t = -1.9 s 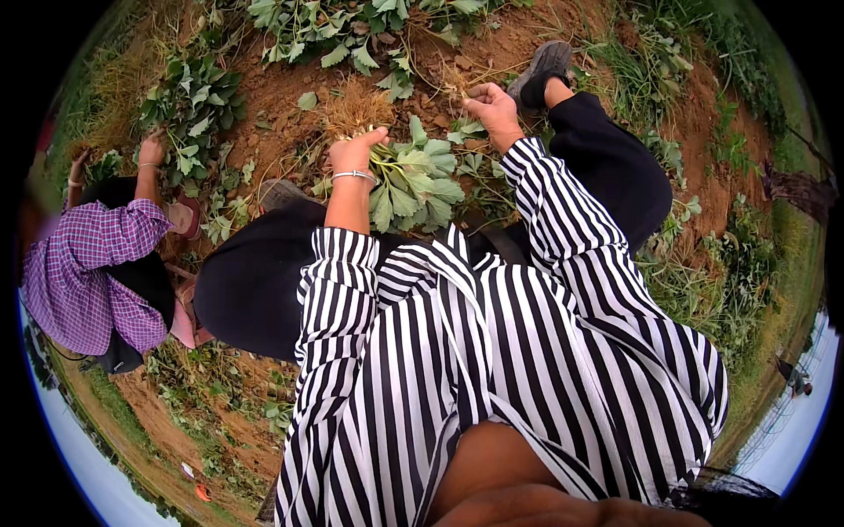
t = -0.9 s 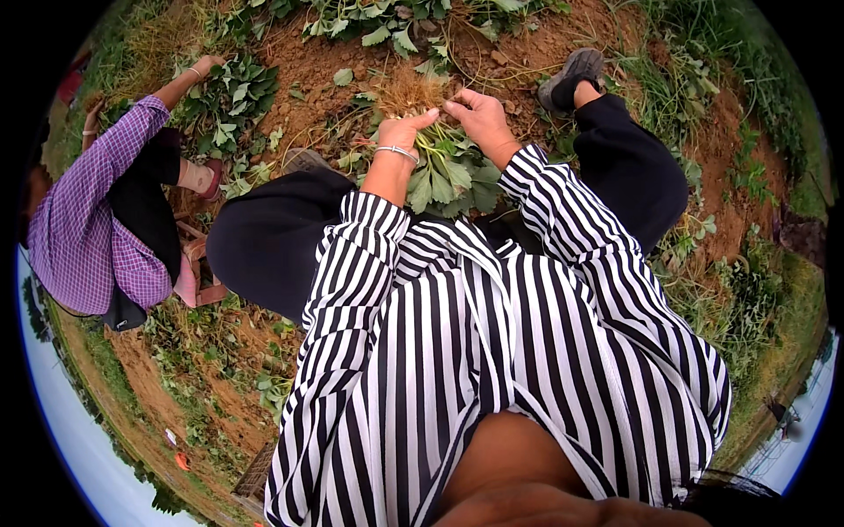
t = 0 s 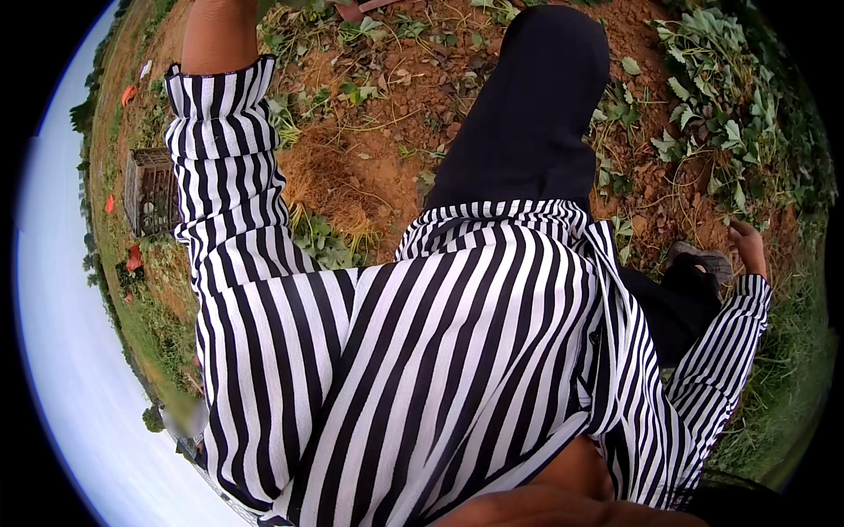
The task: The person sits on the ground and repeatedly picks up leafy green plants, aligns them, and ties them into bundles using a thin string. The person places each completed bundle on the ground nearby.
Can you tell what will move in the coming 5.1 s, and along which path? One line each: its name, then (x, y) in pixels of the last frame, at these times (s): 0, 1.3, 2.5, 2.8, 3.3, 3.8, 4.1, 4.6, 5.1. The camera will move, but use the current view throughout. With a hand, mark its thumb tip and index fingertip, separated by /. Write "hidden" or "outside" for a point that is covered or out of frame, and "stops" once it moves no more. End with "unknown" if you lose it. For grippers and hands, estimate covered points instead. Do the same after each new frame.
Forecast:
bundle of leafy seedlings with roots: hidden hidden (722, 137) (722, 137) (714, 124) (733, 127) (745, 127) (773, 153) (790, 139)
right hand: (733, 227)/(734, 220) (745, 213)/(746, 206) (731, 220)/(729, 211) (711, 171)/(715, 158) (704, 158)/(707, 160) (714, 160)/(712, 143) (761, 162)/(757, 135) (791, 193)/(793, 165) (789, 168)/(791, 147)

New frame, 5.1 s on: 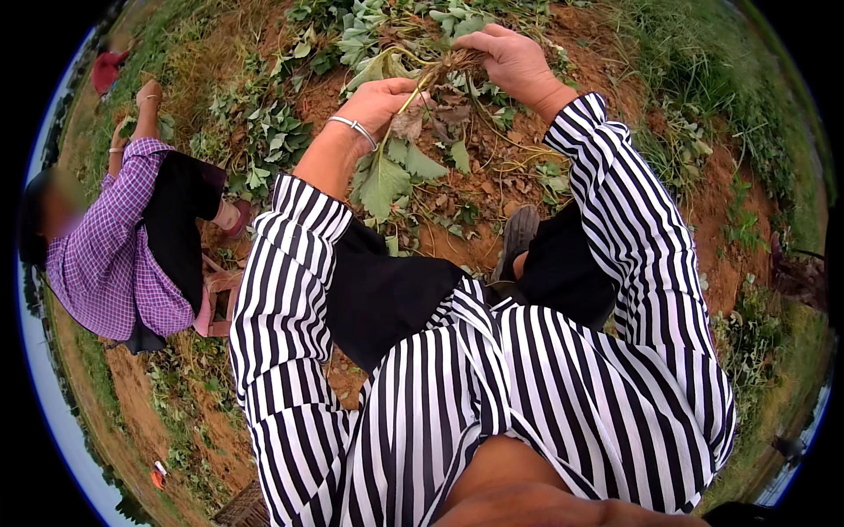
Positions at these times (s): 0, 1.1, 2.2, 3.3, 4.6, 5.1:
bundle of leafy seedlings with roots: (415, 95) (397, 75) (409, 72) (409, 71) (428, 86) (423, 87)
left hand: (423, 94)/(430, 88) (398, 93)/(396, 89) (409, 76)/(412, 78) (401, 60)/(385, 53) (420, 51)/(406, 56) (414, 60)/(399, 64)
right hand: (482, 52)/(461, 42) (445, 32)/(440, 33) (553, 35)/(552, 45) (414, 56)/(419, 60) (434, 42)/(438, 44) (429, 47)/(439, 45)

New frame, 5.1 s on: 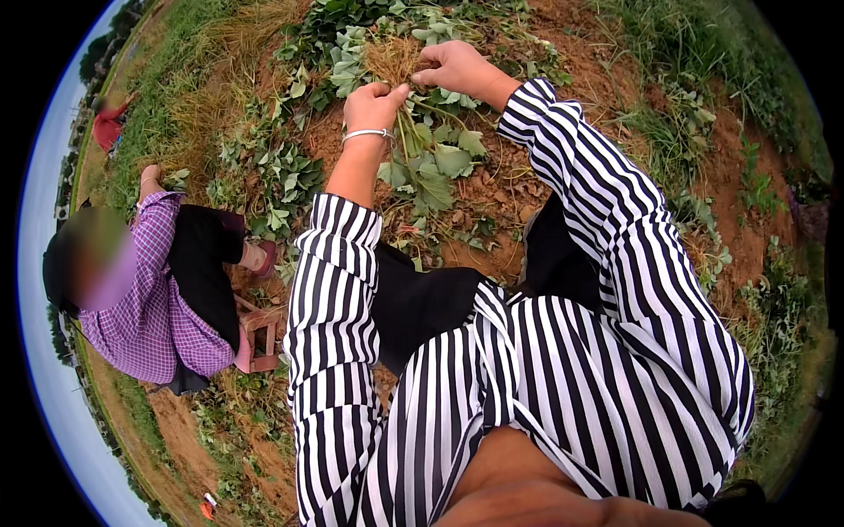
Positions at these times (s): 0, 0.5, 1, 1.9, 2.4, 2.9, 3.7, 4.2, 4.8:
bundle of leafy seedlings with roots: (411, 119) (407, 121) (415, 126) (419, 129) (406, 114) (417, 119) (423, 139) (423, 152) (343, 163)
left hand: (403, 88)/(390, 94) (389, 85)/(385, 86) (406, 87)/(414, 83) (410, 93)/(410, 89) (383, 87)/(385, 81) (400, 83)/(389, 80) (408, 98)/(421, 99) (404, 88)/(431, 84) (351, 126)/(357, 133)
right hand: (413, 74)/(423, 69) (520, 65)/(520, 59) (440, 101)/(436, 100) (454, 87)/(453, 81) (508, 79)/(512, 79) (412, 121)/(417, 121) (416, 121)/(406, 122) (418, 134)/(419, 142) (521, 90)/(523, 82)

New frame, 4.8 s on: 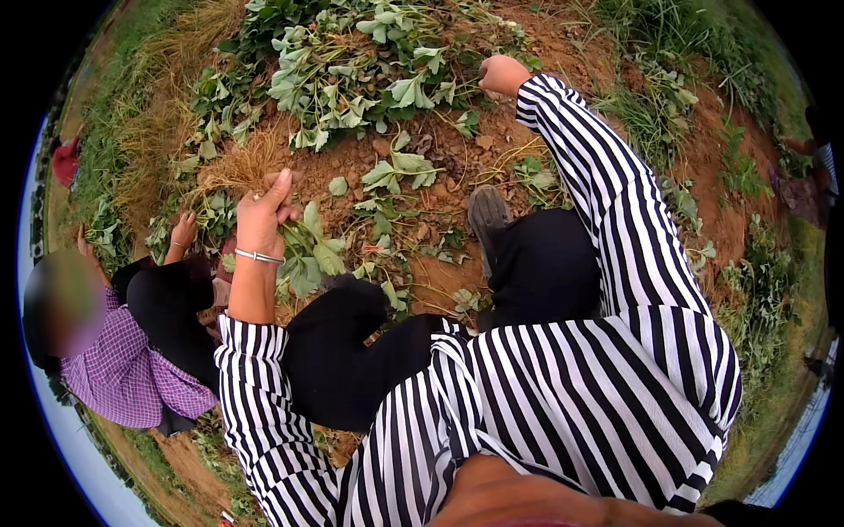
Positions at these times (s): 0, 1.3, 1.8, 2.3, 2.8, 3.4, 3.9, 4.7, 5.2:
bundle of leafy seedlings with roots: (283, 217) (301, 179) (291, 166) (314, 166) (317, 184) (317, 194) (324, 184) (345, 180) (332, 179)
leafy green seedling: (429, 82) (442, 111) (437, 98) (374, 110) (370, 111) (355, 155) hidden hidden hidden
left hand: (285, 172)/(293, 176) (322, 174)/(323, 173) (321, 162)/(315, 159) (345, 156)/(338, 134) (319, 179)/(320, 159) (319, 143)/(321, 137) (318, 140)/(323, 137) (336, 136)/(337, 141) (322, 130)/(313, 131)
right hand: (484, 83)/(486, 72) (486, 124)/(475, 113) (468, 108)/(474, 97) (407, 118)/(390, 98) (391, 74)/(384, 80) (363, 115)/(364, 122) (383, 89)/(381, 86) (373, 103)/(375, 93) (326, 148)/(323, 103)

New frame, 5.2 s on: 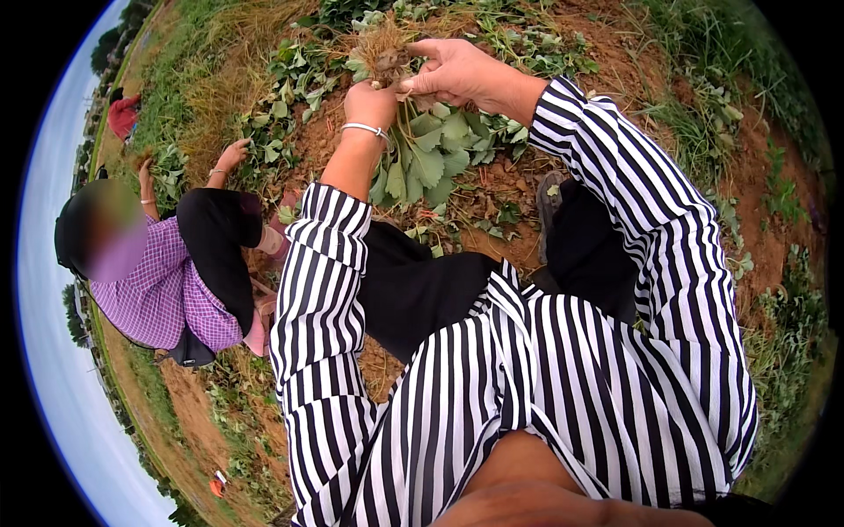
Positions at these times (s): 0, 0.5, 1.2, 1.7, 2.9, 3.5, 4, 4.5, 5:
bundle of leafy seedlings with roots: (406, 121) (411, 121) (412, 123) (400, 127) (398, 112) (385, 114) (359, 134) (362, 134) (436, 169)
leafy green seedling: hidden hidden hidden hidden hidden (492, 133) (492, 133) (484, 131) (474, 151)
left hand: (402, 81)/(393, 83) (419, 95)/(403, 89) (418, 100)/(400, 97) (404, 87)/(397, 93) (368, 55)/(383, 56) (375, 69)/(388, 74) (372, 108)/(366, 108) (385, 110)/(377, 110) (446, 125)/(444, 130)
right hand: (410, 83)/(409, 55) (400, 90)/(390, 53) (410, 64)/(411, 65) (539, 39)/(539, 25) (448, 54)/(443, 47) (493, 76)/(498, 77) (526, 103)/(520, 89) (512, 117)/(517, 117) (481, 143)/(474, 133)

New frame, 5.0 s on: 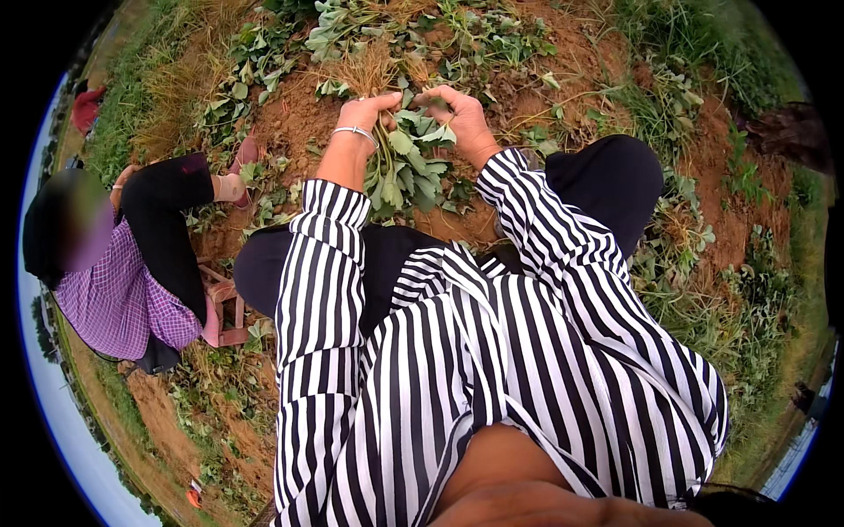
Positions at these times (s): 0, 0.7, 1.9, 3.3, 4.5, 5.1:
bundle of leafy seedlings with roots: (385, 138) (416, 165) (423, 157) (418, 162) (426, 180) (413, 170)
leafy green seedling: hidden hidden hidden (455, 95) (439, 112) (449, 125)
left hand: (396, 94)/(394, 99) (420, 138)/(424, 136) (432, 140)/(424, 126) (422, 136)/(411, 128) (429, 147)/(422, 146) (410, 143)/(401, 142)
right hand: (431, 111)/(424, 101) (431, 160)/(425, 149) (432, 132)/(435, 121) (445, 133)/(443, 130) (462, 83)/(467, 83) (489, 109)/(494, 106)

